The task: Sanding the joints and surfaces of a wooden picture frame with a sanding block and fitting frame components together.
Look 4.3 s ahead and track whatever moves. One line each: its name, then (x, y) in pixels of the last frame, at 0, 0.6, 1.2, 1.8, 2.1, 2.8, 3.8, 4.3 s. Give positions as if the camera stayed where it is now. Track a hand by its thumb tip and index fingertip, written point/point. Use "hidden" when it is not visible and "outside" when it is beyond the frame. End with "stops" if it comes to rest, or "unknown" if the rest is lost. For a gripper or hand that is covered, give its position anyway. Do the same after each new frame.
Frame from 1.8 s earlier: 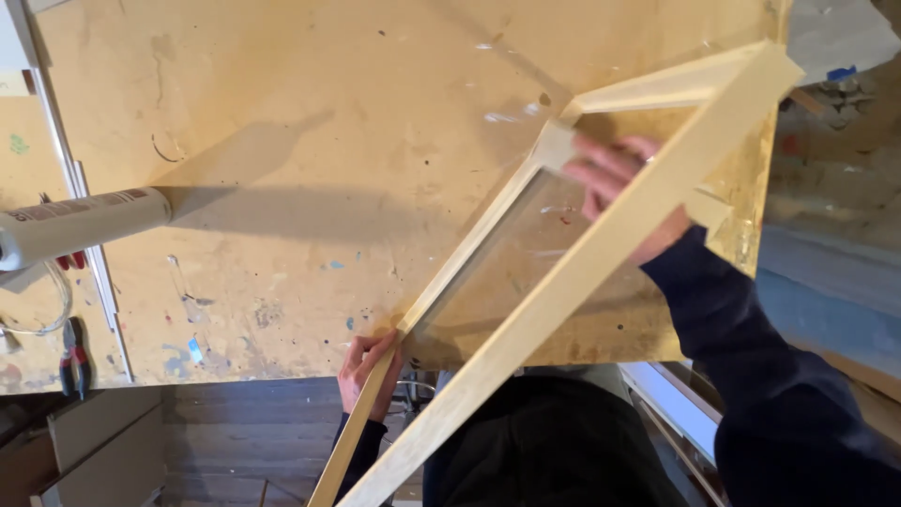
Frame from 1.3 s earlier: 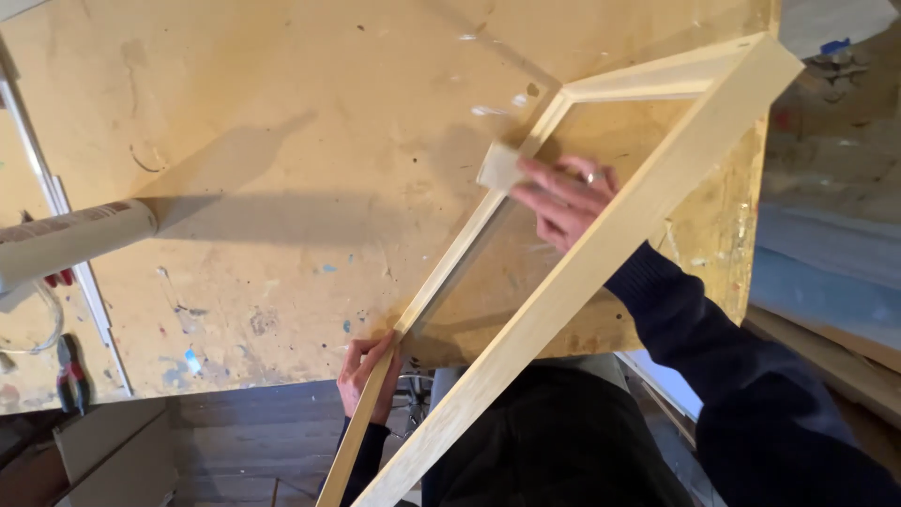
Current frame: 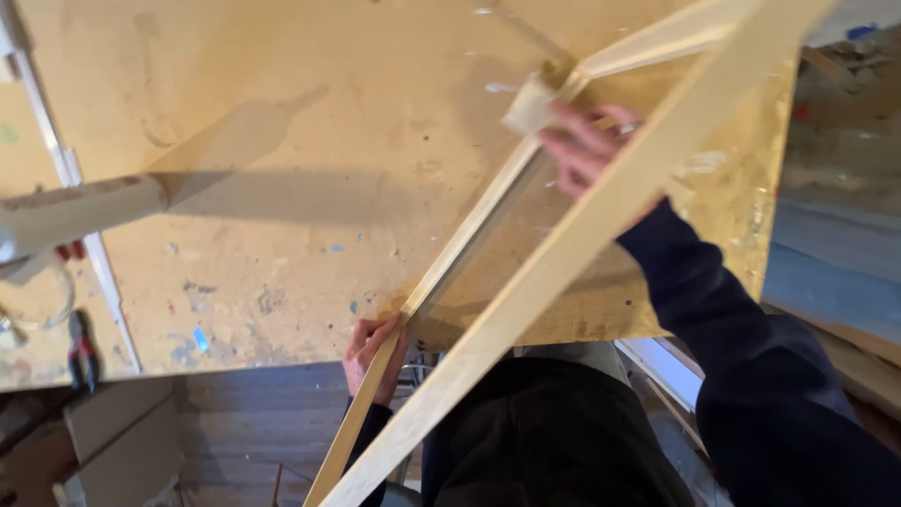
wooden picture frame: (486, 208) (485, 208) (479, 204) (479, 198) (484, 191) (521, 143) (474, 208) (475, 215)
wooden sanding block: (535, 111) (536, 108) (528, 116) (514, 130) (497, 144) (478, 200) (421, 267) (451, 256)
left hand: (404, 328)/(398, 311) (402, 329)/(397, 311) (398, 330)/(394, 312) (394, 325)/(389, 311) (397, 319)/(392, 307) (397, 314)/(391, 301) (403, 307)/(396, 298) (406, 306)/(385, 293)
right hand: (566, 157)/(552, 133) (571, 161)/(549, 136) (573, 151)/(555, 130) (568, 158)/(544, 137) (551, 173)/(530, 153) (527, 225)/(504, 207) (461, 297)/(437, 278) (469, 297)/(447, 283)

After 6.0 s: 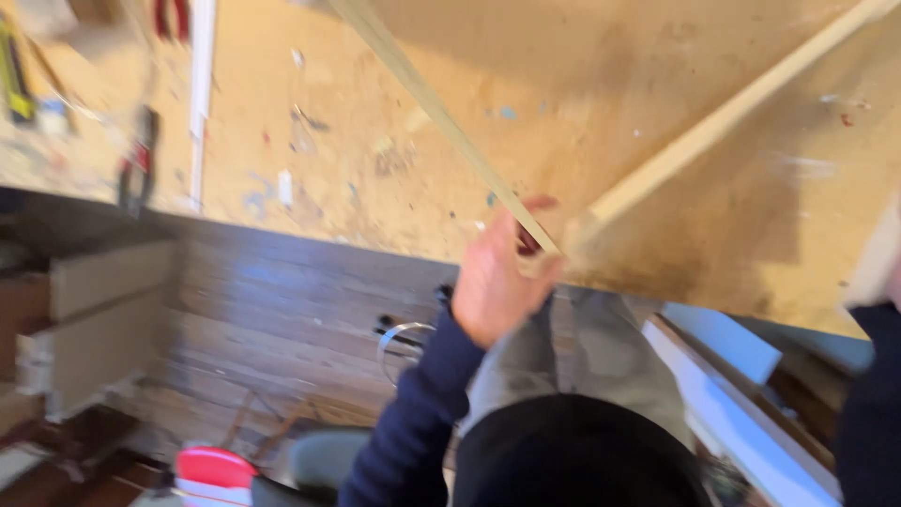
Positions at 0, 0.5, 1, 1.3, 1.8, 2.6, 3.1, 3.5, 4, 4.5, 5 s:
wooden picture frame: (718, 124) outside (719, 101) (735, 130) (770, 186) (668, 126) (641, 135) (636, 145) (638, 142) (621, 152) (629, 154)
wooden sanding block: hidden hidden outside outside (583, 192) (563, 177) (548, 211) (550, 201) (569, 199) (549, 221) (531, 224)
left hand: (561, 261)/(547, 202) (793, 365)/(731, 219) (541, 388)/(537, 347) (476, 283)/(511, 203) outside/(460, 441) (510, 371)/(476, 261) (511, 262)/(502, 235) stops

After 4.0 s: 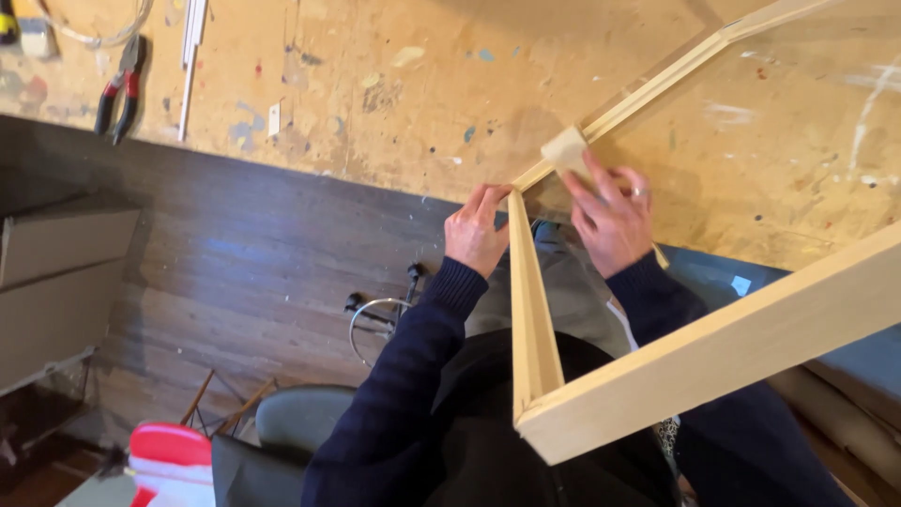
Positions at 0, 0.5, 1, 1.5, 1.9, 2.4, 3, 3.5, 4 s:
wooden picture frame: (633, 101) (618, 111) (625, 113) (627, 110) (618, 113) (627, 112) (624, 108) (627, 112) (620, 118)
wooden sanding block: (569, 155) (550, 177) (533, 180) (542, 158) (541, 183) (536, 165) (538, 165) (563, 157) (557, 170)
right hand: (570, 215)/(555, 182) (564, 229)/(546, 196) (560, 228)/(543, 193) (566, 221)/(550, 185) (565, 232)/(548, 196) (566, 224)/(551, 188) (571, 223)/(554, 187) (566, 220)/(554, 189) (564, 226)/(548, 195)

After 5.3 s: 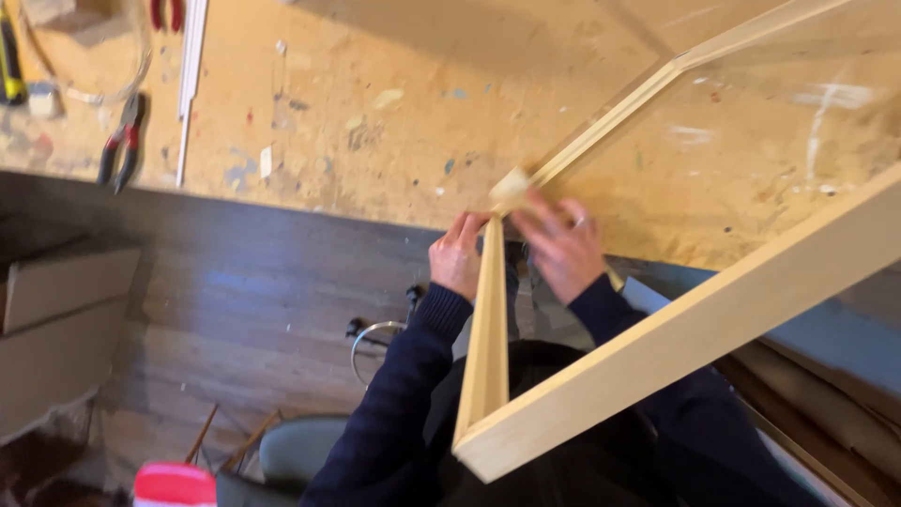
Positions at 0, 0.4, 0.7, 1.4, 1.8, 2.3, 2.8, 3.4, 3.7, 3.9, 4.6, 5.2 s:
wooden picture frame: (591, 137) (592, 141) (586, 144) (606, 120) (619, 112) (582, 140) (603, 120) (594, 128) (602, 114) (575, 143) (545, 173) (563, 160)
wooden sanding block: (514, 190) (539, 195) (531, 199) (578, 161) (588, 142) (530, 185) (569, 151) (553, 155) (573, 153) (534, 189) (585, 140) (620, 108)
right hand: (547, 242)/(528, 210) (563, 237)/(544, 210) (561, 238)/(544, 205) (588, 215)/(570, 186) (595, 204)/(578, 174) (568, 226)/(550, 194) (579, 208)/(562, 180) (563, 216)/(547, 185) (583, 217)/(563, 188) (567, 225)/(551, 194) (611, 180)/(593, 151) (627, 164)/(613, 134)

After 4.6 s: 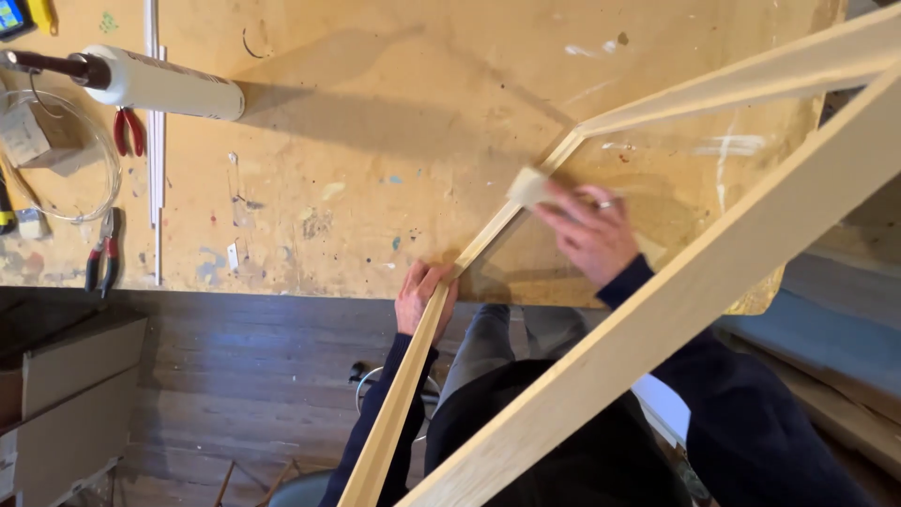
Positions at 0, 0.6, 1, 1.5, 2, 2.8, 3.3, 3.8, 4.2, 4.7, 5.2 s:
wooden picture frame: (500, 223) (515, 209) (513, 206) (523, 212) (515, 210) (518, 204) (516, 203) (534, 180) (522, 186) (530, 186) (534, 191)
wooden sanding block: (532, 190) (559, 159) (543, 148) (577, 156) (552, 178) (553, 151) (567, 157) (484, 224) (482, 246) (464, 245) (459, 263)
left hand: (456, 279)/(452, 264) (456, 281)/(451, 267) (455, 279)/(451, 265) (460, 282)/(454, 267) (459, 282)/(454, 267) (457, 284)/(451, 270) (456, 279)/(450, 265) (456, 276)/(451, 262) (453, 275)/(449, 262) (459, 276)/(448, 264) (465, 277)/(435, 246)
right hand: (562, 225)/(541, 201) (573, 210)/(555, 185) (569, 201)/(555, 175) (590, 207)/(572, 185) (584, 215)/(560, 190) (589, 196)/(567, 170) (584, 211)/(563, 185) (531, 250)/(511, 228) (517, 277)/(495, 254) (501, 281)/(482, 258) (488, 306)/(466, 283)

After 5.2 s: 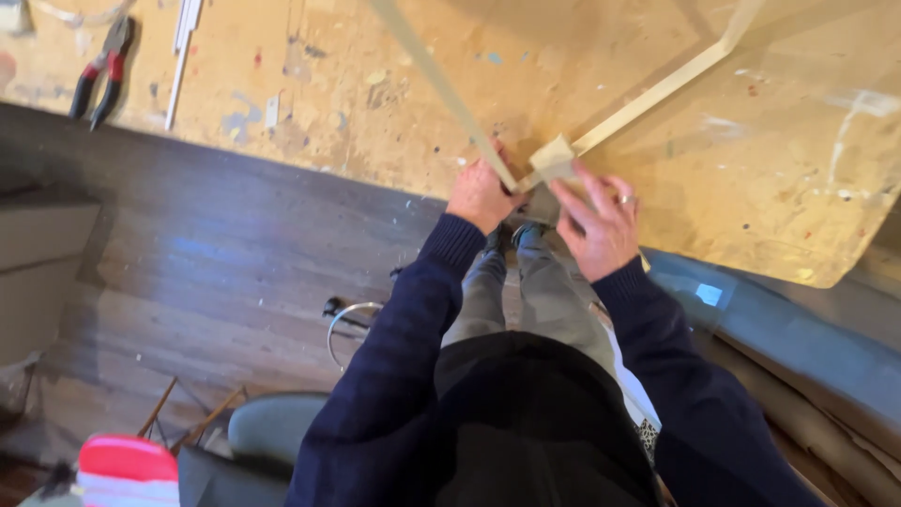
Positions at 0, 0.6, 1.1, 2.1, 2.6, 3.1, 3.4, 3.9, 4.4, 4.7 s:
wooden picture frame: (631, 113) (632, 106) (623, 107) (803, 165) outside (595, 243) outside (621, 66) (694, 141) (810, 167)
wooden sanding block: (555, 161) (553, 159) (585, 159) outside outside outside (850, 209) outside outside (884, 330)
left hand: (528, 196)/(504, 156) (524, 197)/(501, 156) (524, 195)/(507, 153) (665, 302)/(674, 228) (826, 337)/outside (444, 346)/(446, 298) (617, 323)/(621, 267) (673, 298)/(676, 259) (771, 340)/(752, 331) (817, 346)/(837, 322)
right hand: (559, 222)/(546, 191) (558, 220)/(547, 188) (599, 212)/(592, 179) outside outside outside (799, 249)/(896, 208) outside outside outside

